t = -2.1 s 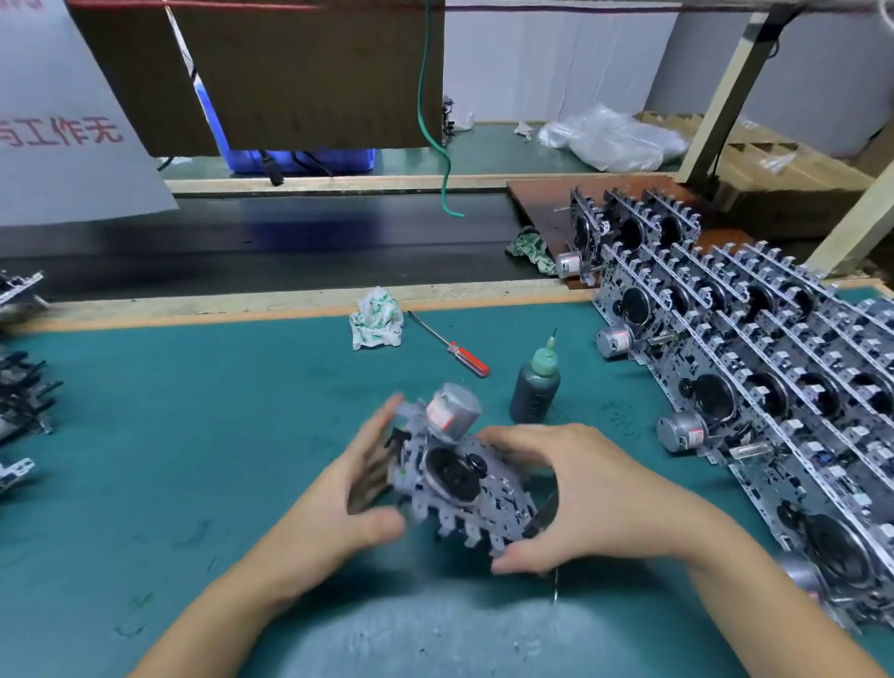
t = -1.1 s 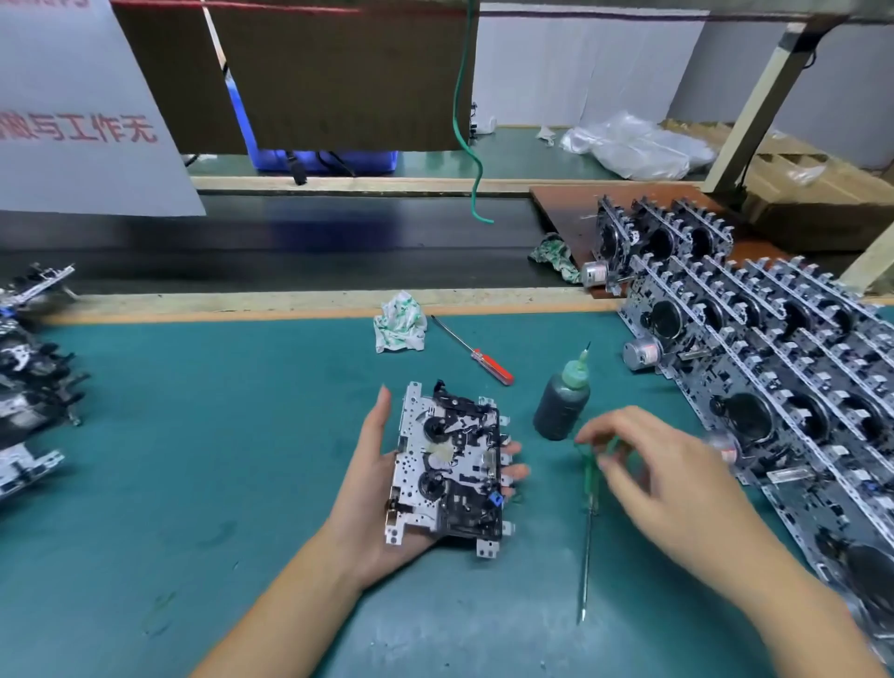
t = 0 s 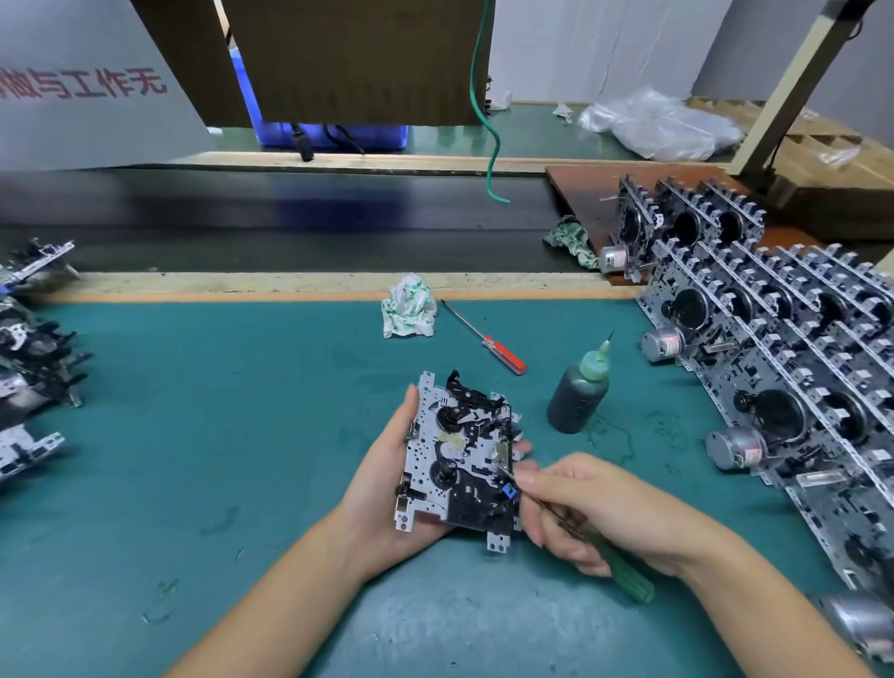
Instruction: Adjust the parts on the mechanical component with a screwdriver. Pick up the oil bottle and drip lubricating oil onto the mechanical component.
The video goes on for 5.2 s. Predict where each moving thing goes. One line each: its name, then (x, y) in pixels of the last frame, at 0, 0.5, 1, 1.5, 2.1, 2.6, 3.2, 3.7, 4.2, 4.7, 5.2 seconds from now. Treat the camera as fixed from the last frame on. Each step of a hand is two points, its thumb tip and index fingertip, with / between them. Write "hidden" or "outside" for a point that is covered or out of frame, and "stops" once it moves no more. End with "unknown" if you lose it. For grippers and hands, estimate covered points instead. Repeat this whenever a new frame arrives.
metal cassette mechanism: (460, 460) (461, 462) (460, 462) (464, 464) (460, 450) (459, 468) (459, 465) (459, 465) (458, 467) (460, 463) (475, 499)
green-handled screwdriver: (587, 538) (595, 542) (586, 537) (605, 540) (587, 494) (580, 507) stops
dark oil bottle with green cap: (578, 391) (578, 391) (578, 391) (578, 391) (578, 391) (592, 375) (615, 400) (614, 403) (613, 404) (601, 366) (595, 396)
left hand: (426, 387)/(505, 423) (429, 388)/(507, 424) (428, 387)/(504, 424) (432, 389)/(506, 426) (386, 378)/(493, 419) (433, 400)/(510, 425) (430, 397)/(509, 424) (433, 399)/(510, 424) (433, 398)/(509, 426) (407, 383)/(508, 428) (453, 399)/(551, 466)
right hand: (507, 475)/(534, 541) (506, 468)/(558, 535) (502, 469)/(552, 544) (503, 471)/(570, 534) (539, 413)/(538, 465) (574, 383)/(587, 367) (618, 366)/(599, 392) (612, 370)/(597, 400) (612, 374)/(590, 396) (582, 380)/(613, 361) (609, 400)/(599, 372)

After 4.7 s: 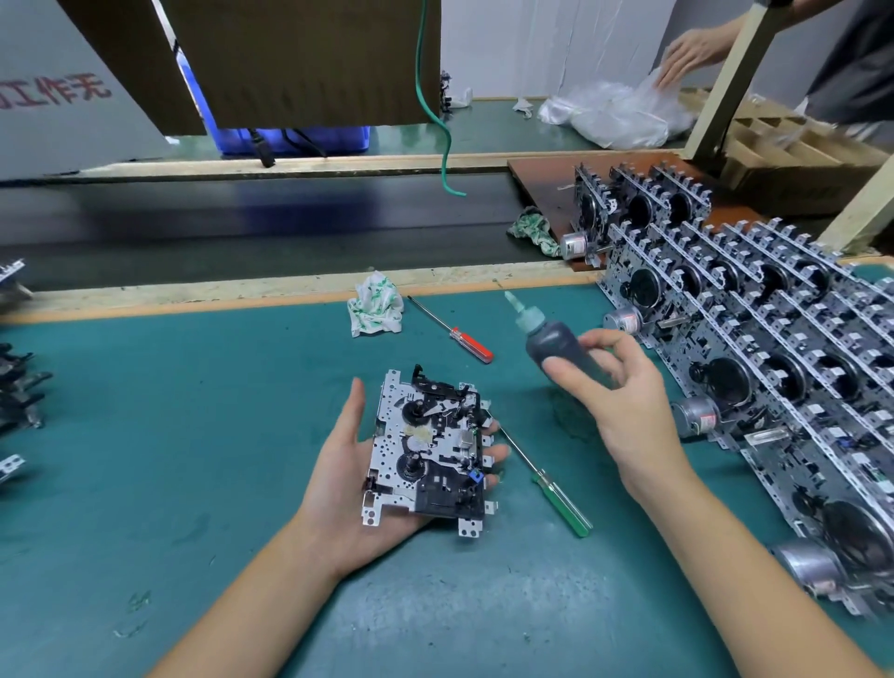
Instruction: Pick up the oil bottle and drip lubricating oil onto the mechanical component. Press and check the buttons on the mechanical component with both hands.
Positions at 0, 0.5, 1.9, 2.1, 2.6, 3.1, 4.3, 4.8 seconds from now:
metal cassette mechanism: (430, 452) (443, 484) (473, 521) (478, 520) (482, 520) (479, 522) (483, 532) (480, 534)
dark oil bottle with green cap: (559, 347) (555, 375) stops
left hand: (373, 377)/(476, 415) (414, 388)/(516, 446) (478, 597)/(374, 602) (477, 609)/(378, 613) (456, 576)/(374, 591) (489, 612)/(372, 601) (463, 586)/(369, 602) (494, 640)/(372, 616)
right hand: (541, 361)/(570, 342) (566, 378)/(554, 351) (509, 590)/(574, 559) (515, 568)/(576, 550) (514, 595)/(577, 560) (513, 580)/(579, 570) (517, 598)/(585, 572) (513, 586)/(583, 569)

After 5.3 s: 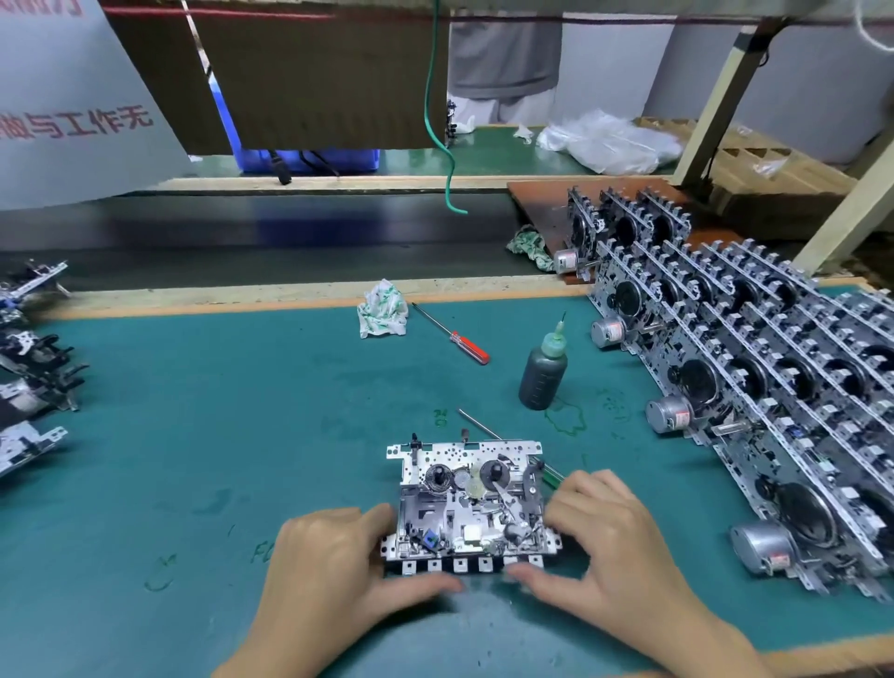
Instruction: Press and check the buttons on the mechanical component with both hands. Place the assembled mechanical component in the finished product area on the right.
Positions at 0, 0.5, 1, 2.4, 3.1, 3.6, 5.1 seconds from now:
metal cassette mechanism: (469, 506) (443, 507) (462, 514) (466, 515) (464, 508) (466, 503) outside
left hand: (466, 559)/(367, 568) (386, 480)/(364, 537) (465, 480)/(481, 430) (464, 475)/(497, 441) (457, 481)/(491, 456) (464, 472)/(496, 442) outside
right hand: (499, 552)/(563, 552) (508, 477)/(541, 555) (484, 535)/(486, 487) (506, 534)/(514, 501) (468, 529)/(467, 466) (497, 534)/(521, 508) outside

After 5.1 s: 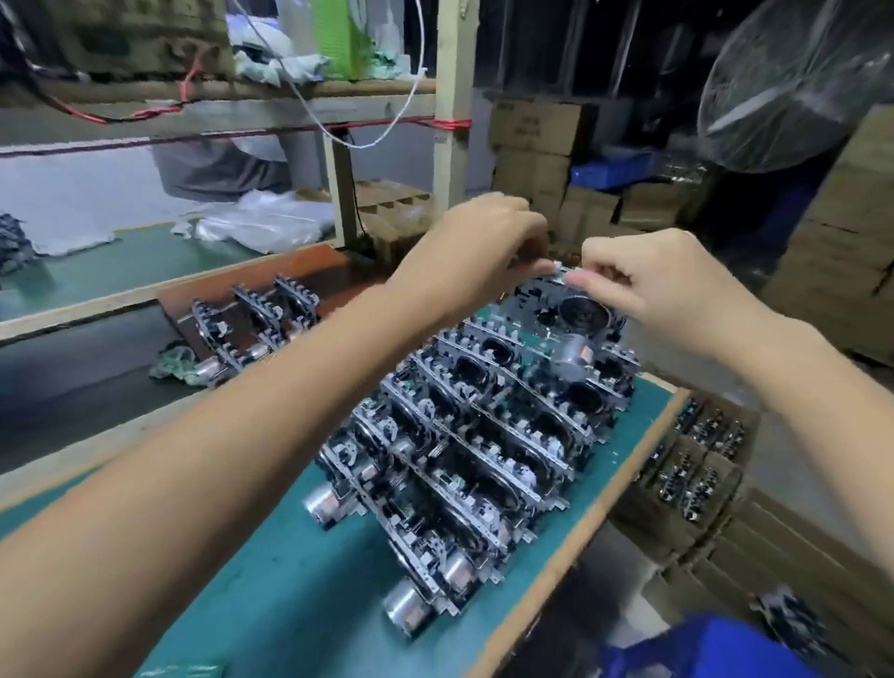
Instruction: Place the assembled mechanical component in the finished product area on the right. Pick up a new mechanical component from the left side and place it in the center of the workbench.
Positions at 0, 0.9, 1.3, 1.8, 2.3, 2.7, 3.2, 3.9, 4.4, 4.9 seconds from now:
metal cassette mechanism: (559, 315) (521, 290) (512, 324) (526, 323) hidden hidden hidden hidden hidden hidden
left hand: (560, 254)/(537, 244) (506, 269)/(504, 257) (507, 308)/(508, 299) (402, 355)/(404, 347) outside unknown
right hand: (564, 275)/(605, 291) (508, 264)/(524, 272) (513, 302)/(527, 297) (387, 348)/(402, 350) unknown

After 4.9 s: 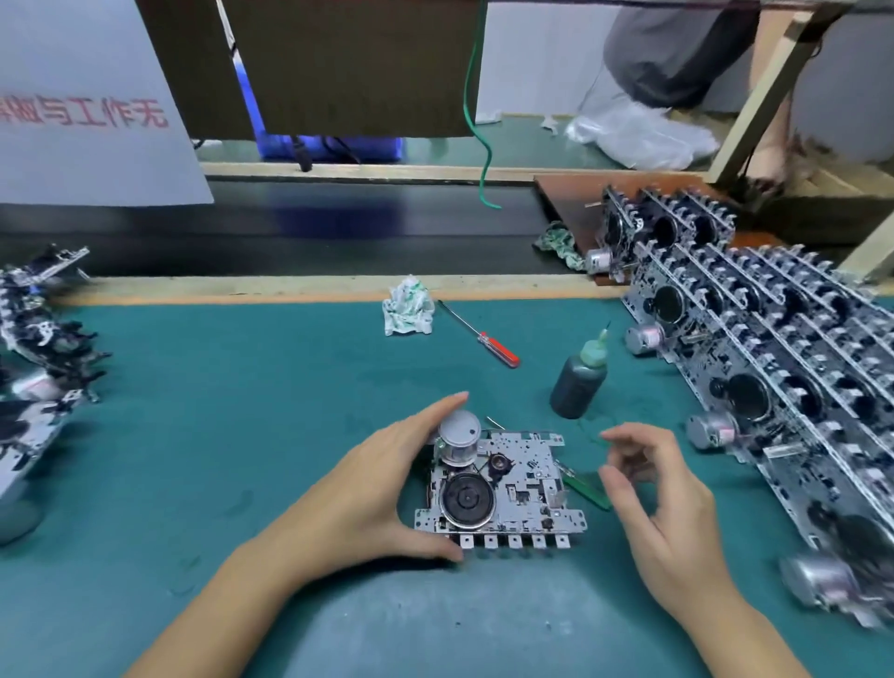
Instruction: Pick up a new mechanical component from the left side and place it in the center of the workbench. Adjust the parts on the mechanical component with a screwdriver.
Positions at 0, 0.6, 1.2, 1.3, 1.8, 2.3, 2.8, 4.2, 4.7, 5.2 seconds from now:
metal cassette mechanism: (500, 486) (509, 494) (497, 488) (500, 462) (455, 416) (446, 420) (453, 433) (460, 438) (456, 423) (460, 473)
green-handled screwdriver: (566, 475) (566, 475) (562, 468) (562, 467) (559, 461) (562, 434) (579, 504) (591, 506) (608, 489) (574, 441)
left hand: (474, 569)/(475, 396) (487, 579)/(490, 408) (498, 573)/(444, 375) (490, 507)/(434, 361) (426, 374)/(493, 377) (404, 364)/(483, 391) (410, 372)/(488, 407) (422, 372)/(491, 408) (379, 358)/(482, 404) (433, 371)/(502, 447)
right hand: (605, 468)/(602, 440) (578, 475)/(581, 443) (509, 536)/(483, 409) (503, 530)/(483, 403) (507, 416)/(513, 440) (534, 415)/(543, 436) (495, 443)/(522, 480) (488, 446)/(554, 493) (536, 403)/(545, 454) (520, 476)/(496, 419)

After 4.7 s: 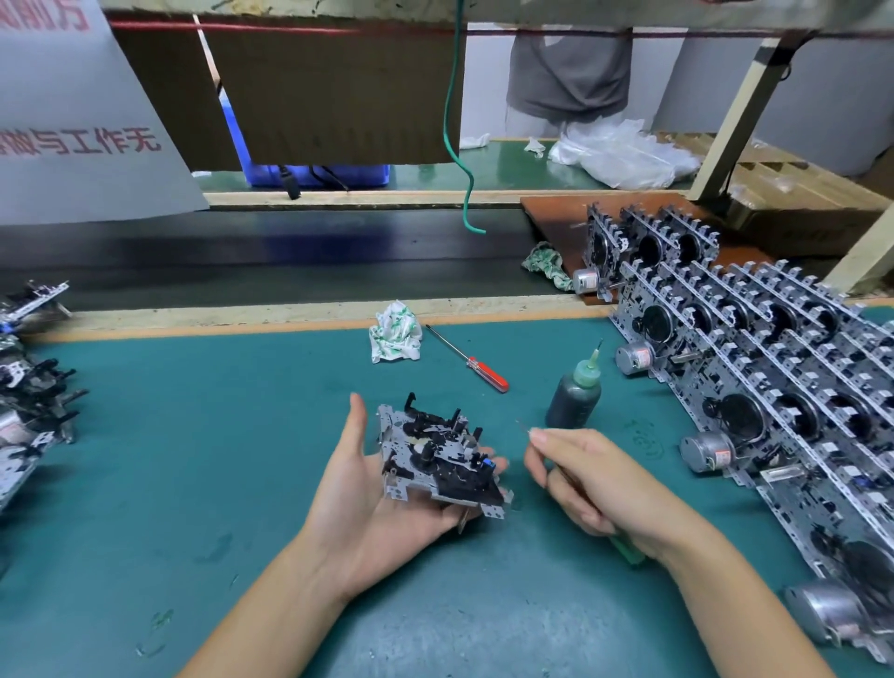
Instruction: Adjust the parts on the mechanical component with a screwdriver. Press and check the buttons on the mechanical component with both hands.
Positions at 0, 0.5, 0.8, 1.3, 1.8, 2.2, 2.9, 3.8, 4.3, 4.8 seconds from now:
metal cassette mechanism: (440, 459) (443, 510) (476, 518) (482, 501) (481, 496) (490, 496) (476, 503) (484, 509) (479, 495) (487, 506)
green-handled screwdriver: (603, 520) (570, 466) stops
left hand: (363, 388)/(471, 432) (417, 402)/(493, 478) (393, 406)/(442, 501) (493, 597)/(424, 571) (474, 557)/(393, 564) (457, 554)/(387, 562) (475, 595)/(377, 576) (479, 608)/(386, 583) (475, 581)/(395, 567) (478, 603)/(413, 575)
right hand: (526, 430)/(537, 484) (512, 508)/(486, 448) (530, 573)/(562, 524) (519, 541)/(569, 526) (513, 564)/(566, 536) (521, 560)/(578, 533) (507, 548)/(563, 540) (517, 556)/(574, 538) (510, 544)/(565, 532) (520, 553)/(576, 533)

